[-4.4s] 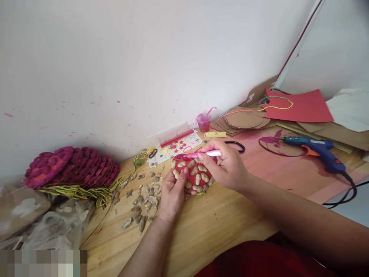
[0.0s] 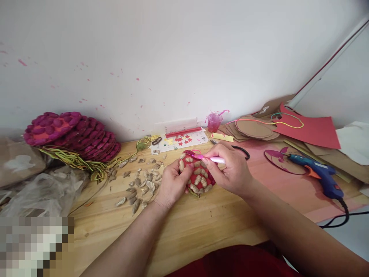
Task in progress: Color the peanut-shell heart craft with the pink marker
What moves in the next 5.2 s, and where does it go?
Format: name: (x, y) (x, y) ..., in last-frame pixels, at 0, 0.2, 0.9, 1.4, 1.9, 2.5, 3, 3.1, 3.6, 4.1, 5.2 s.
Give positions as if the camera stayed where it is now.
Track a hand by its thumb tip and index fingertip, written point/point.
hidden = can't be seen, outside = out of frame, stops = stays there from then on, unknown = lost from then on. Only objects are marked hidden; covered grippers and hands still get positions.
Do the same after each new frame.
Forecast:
right hand: (205, 159)/(206, 161) (204, 161)/(204, 162) (202, 163)/(203, 164) (201, 160)/(200, 159) (200, 161)/(199, 160) (200, 164)/(198, 165) (201, 163)/(200, 163) (200, 163)/(199, 163) (202, 162)/(201, 163) (202, 162)/(200, 160) (200, 164)/(196, 164)

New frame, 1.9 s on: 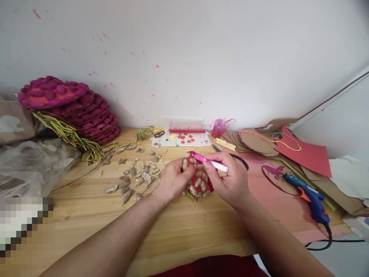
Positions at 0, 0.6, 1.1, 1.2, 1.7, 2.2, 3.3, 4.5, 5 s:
pink and white marker: (209, 162) (208, 165) (209, 164) (209, 165) (209, 164) (210, 162) (207, 163) (212, 160) (244, 115)
left hand: (199, 165)/(193, 173) (198, 164)/(193, 172) (196, 163)/(192, 171) (197, 164)/(192, 171) (196, 164)/(192, 171) (199, 165)/(193, 172) (199, 163)/(193, 170) (202, 167)/(198, 165) (200, 165)/(195, 166)
right hand: (206, 163)/(205, 161) (204, 166)/(203, 166) (205, 164)/(204, 165) (205, 165)/(204, 164) (206, 163)/(206, 164) (207, 163)/(206, 161) (204, 166)/(201, 164) (210, 160)/(210, 161) (240, 113)/(242, 117)

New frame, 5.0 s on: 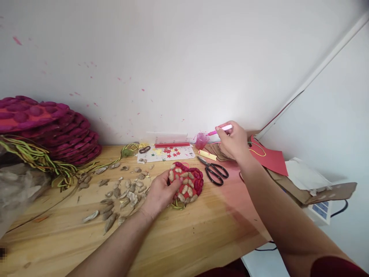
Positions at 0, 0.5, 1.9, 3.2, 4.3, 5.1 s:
red peanut-shell craft: (186, 183) (187, 183) (186, 180) (186, 174) stops
pink and white marker: (219, 130) (208, 132) (212, 146) (210, 164) (209, 166) (205, 164)
right hand: (216, 129)/(218, 131) (205, 136)/(205, 136) (211, 141)/(215, 143) (209, 160)/(208, 164) (207, 164)/(207, 166) (205, 161)/(204, 164)

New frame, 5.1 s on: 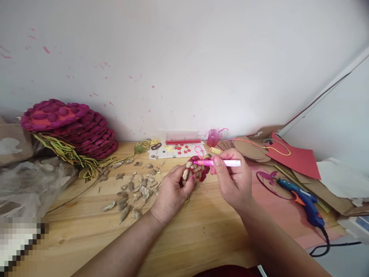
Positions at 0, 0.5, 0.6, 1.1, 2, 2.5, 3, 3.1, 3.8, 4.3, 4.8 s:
red peanut-shell craft: (196, 172) (198, 176) (198, 177) (198, 181) (198, 183) stops
pink and white marker: (217, 162) (214, 162) (213, 163) (210, 167) (209, 166) (206, 170) (206, 168) (208, 167) (208, 166) (210, 163) (209, 166)
left hand: (192, 175)/(191, 181) (195, 176)/(195, 177) (196, 176)/(196, 175) (198, 174)/(198, 173) (200, 175)/(198, 175) stops
right hand: (216, 160)/(216, 163) (213, 160)/(211, 162) (212, 161)/(210, 163) (207, 167)/(206, 168) (206, 166)/(206, 167) (202, 169)/(202, 170) (203, 168)/(202, 168) (205, 166)/(204, 167) stops

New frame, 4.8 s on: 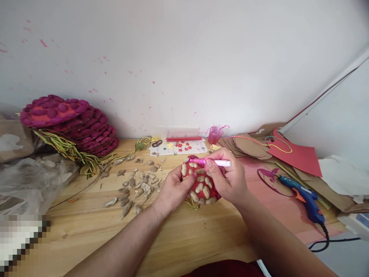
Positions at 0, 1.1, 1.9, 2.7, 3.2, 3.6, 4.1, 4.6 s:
red peanut-shell craft: (201, 180) (199, 179) (195, 172) (197, 175) stops
pink and white marker: (210, 162) (211, 163) (215, 168) (217, 166) (216, 162) stops
left hand: (203, 171)/(199, 172) (199, 173)/(199, 170) (194, 171)/(195, 174) (195, 172)/(196, 174) (198, 172)/(198, 170) stops
right hand: (207, 160)/(207, 162) (208, 162)/(206, 163) (210, 169)/(208, 167) (212, 167)/(211, 165) (213, 161)/(210, 160) stops

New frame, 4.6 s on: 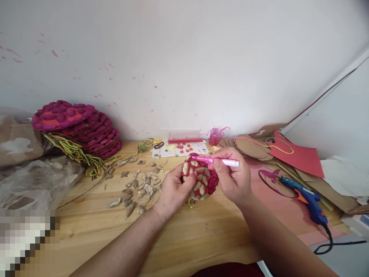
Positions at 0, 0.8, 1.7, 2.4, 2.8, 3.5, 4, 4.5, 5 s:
red peanut-shell craft: (199, 177) (196, 167) (192, 165) stops
pink and white marker: (216, 161) (221, 162) (219, 164) (220, 165) (221, 163) (221, 163) (222, 162) (222, 162) (216, 169)
left hand: (199, 172)/(199, 172) (192, 171)/(196, 170) (190, 169)/(194, 162) (188, 169)/(192, 154) (188, 169)/(192, 154) (188, 169)/(193, 154) (187, 169)/(193, 154) (188, 170)/(194, 156) (190, 169)/(193, 168)
right hand: (214, 161)/(211, 159) (221, 162)/(217, 160) (218, 164)/(215, 162) (217, 166)/(215, 163) (219, 163)/(216, 162) (218, 164)/(215, 162) (219, 163)/(216, 161) (221, 162)/(218, 160) (211, 172)/(210, 169)

